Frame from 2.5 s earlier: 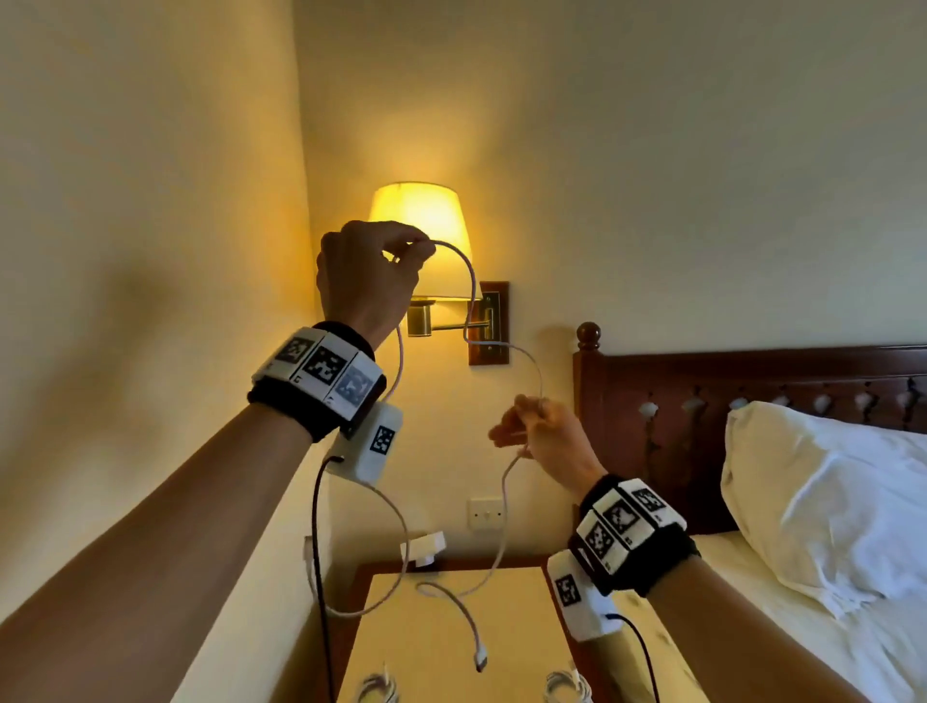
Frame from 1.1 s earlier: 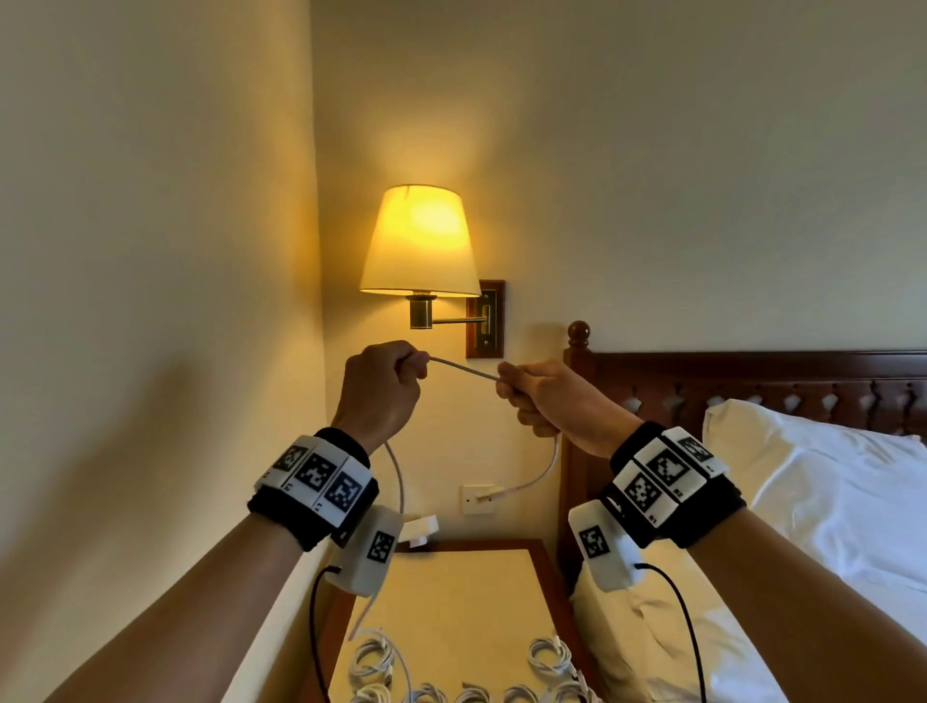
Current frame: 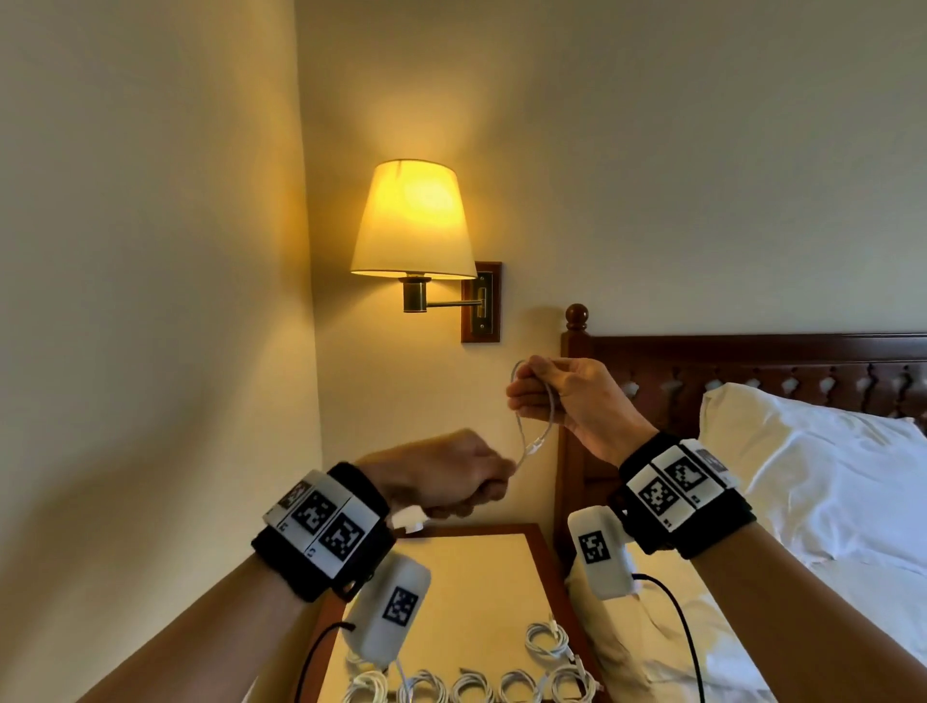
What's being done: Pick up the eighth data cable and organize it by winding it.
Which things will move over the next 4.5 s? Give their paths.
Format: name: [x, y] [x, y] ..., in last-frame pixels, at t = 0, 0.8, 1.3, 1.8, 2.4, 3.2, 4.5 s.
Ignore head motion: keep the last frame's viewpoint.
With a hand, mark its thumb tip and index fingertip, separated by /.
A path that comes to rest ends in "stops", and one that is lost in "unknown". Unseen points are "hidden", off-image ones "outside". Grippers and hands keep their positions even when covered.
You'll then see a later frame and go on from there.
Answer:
white data cable: [532, 413] [497, 412] [524, 424] [505, 437] [531, 424] [500, 478] [519, 484]
left hand: [518, 457]/[492, 490] [480, 379]/[465, 419] [527, 467]/[490, 502] [503, 395]/[475, 426] [454, 485]/[446, 520] [493, 442]/[468, 456] [503, 454]/[474, 451]
right hand: [534, 356]/[513, 375] [519, 365]/[506, 384] [511, 380]/[497, 399] [508, 394]/[487, 425] [552, 387]/[545, 394] [500, 433]/[483, 469] [504, 445]/[492, 475]

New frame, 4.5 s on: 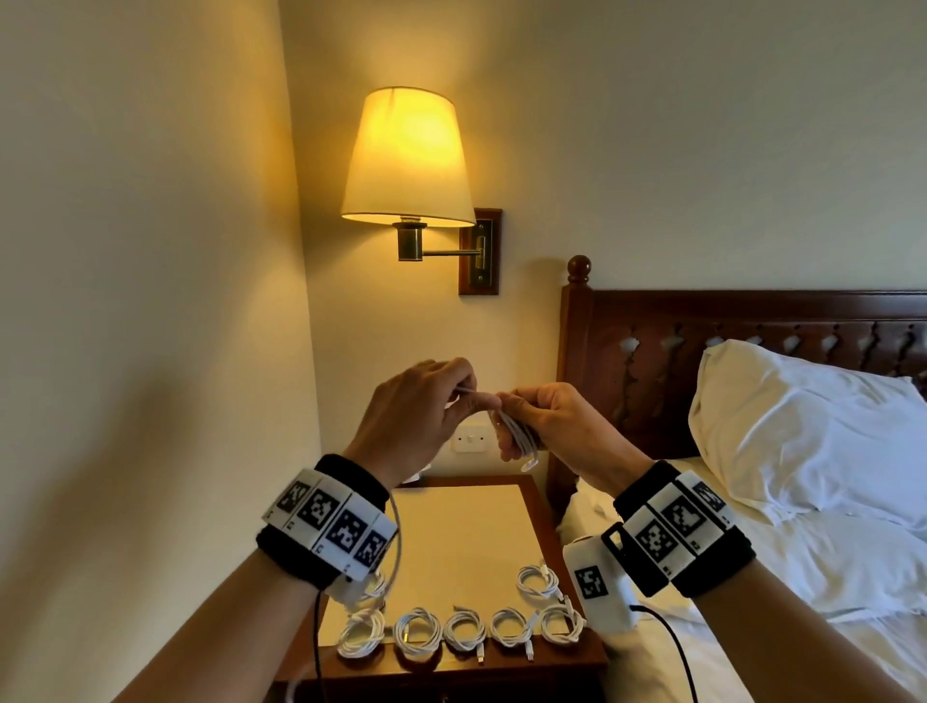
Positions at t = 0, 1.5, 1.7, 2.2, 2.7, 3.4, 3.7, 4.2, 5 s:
white data cable: [516, 432] [490, 424] [489, 415] [465, 399] [480, 398] [471, 387] [476, 389] [522, 367] [518, 382]
left hand: [500, 401]/[469, 399] [475, 386]/[480, 400] [477, 370]/[483, 409] [444, 355]/[447, 395] [459, 356]/[470, 396] [446, 342]/[457, 377] [453, 355]/[470, 391] [434, 447]/[439, 471] [452, 401]/[451, 418]
right hand: [501, 393]/[488, 423] [492, 377]/[480, 407] [496, 367]/[488, 390] [497, 398]/[493, 408] [485, 399]/[500, 403] [496, 382]/[483, 403] [509, 376]/[484, 383] [542, 350]/[520, 368] [544, 350]/[530, 376]

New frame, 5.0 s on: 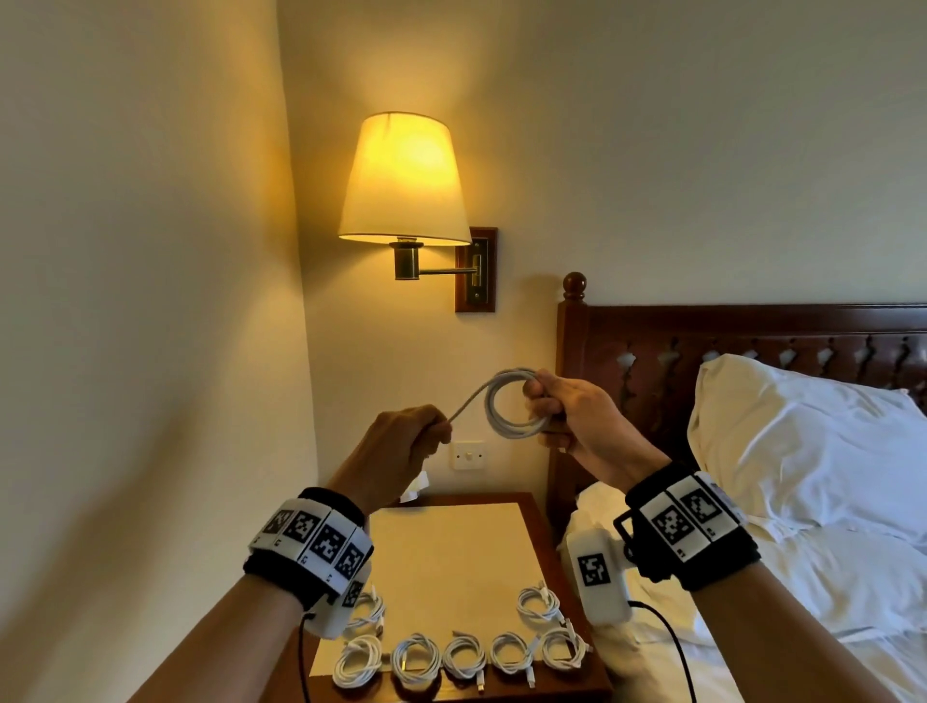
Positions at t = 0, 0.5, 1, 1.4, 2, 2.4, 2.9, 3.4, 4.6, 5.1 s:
white data cable: [514, 403] [504, 401] [477, 411] [494, 389] [538, 355] [491, 393] [476, 388] [469, 383] [483, 404] [488, 409]
left hand: [448, 422]/[447, 440] [414, 402]/[437, 412] [448, 395]/[467, 408] [481, 406]/[483, 415] [486, 489]/[483, 508] [464, 346]/[490, 372] [447, 354]/[463, 382] [439, 344]/[454, 380] [461, 348]/[481, 392] [455, 370]/[456, 371]
right hand: [539, 370]/[526, 398] [535, 368]/[520, 391] [509, 375]/[498, 398] [524, 362]/[505, 384] [569, 321]/[550, 349] [507, 348]/[503, 382] [498, 413]/[470, 367] [542, 384]/[540, 374] [498, 380]/[485, 371] [498, 386]/[493, 366]

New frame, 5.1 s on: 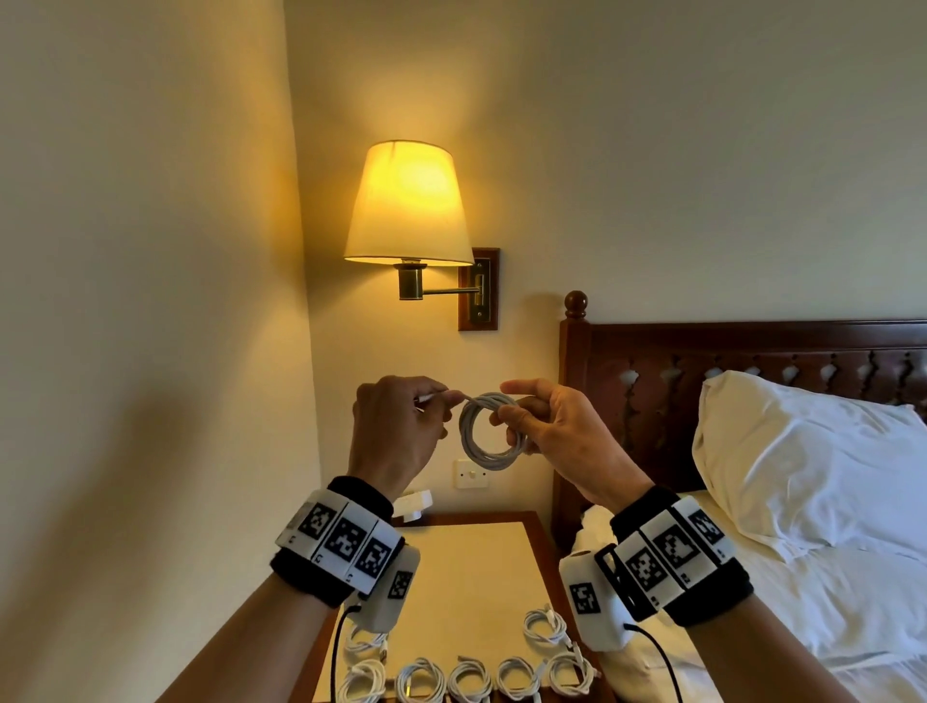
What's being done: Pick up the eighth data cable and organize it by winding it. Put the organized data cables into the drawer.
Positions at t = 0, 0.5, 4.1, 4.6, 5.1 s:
white data cable: [492, 431] [502, 431] [490, 621] stops

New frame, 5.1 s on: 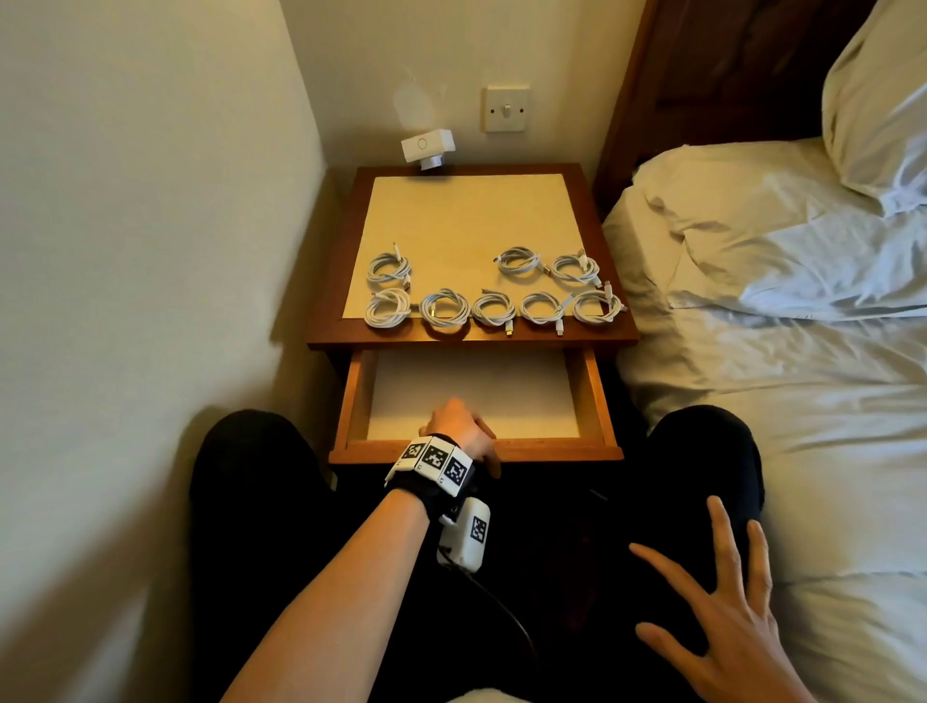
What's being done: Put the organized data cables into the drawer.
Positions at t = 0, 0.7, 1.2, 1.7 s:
wooden nightstand drawer: [475, 413] [467, 436] stops
left hand: [501, 469]/[493, 446] [525, 454]/[507, 446] unknown

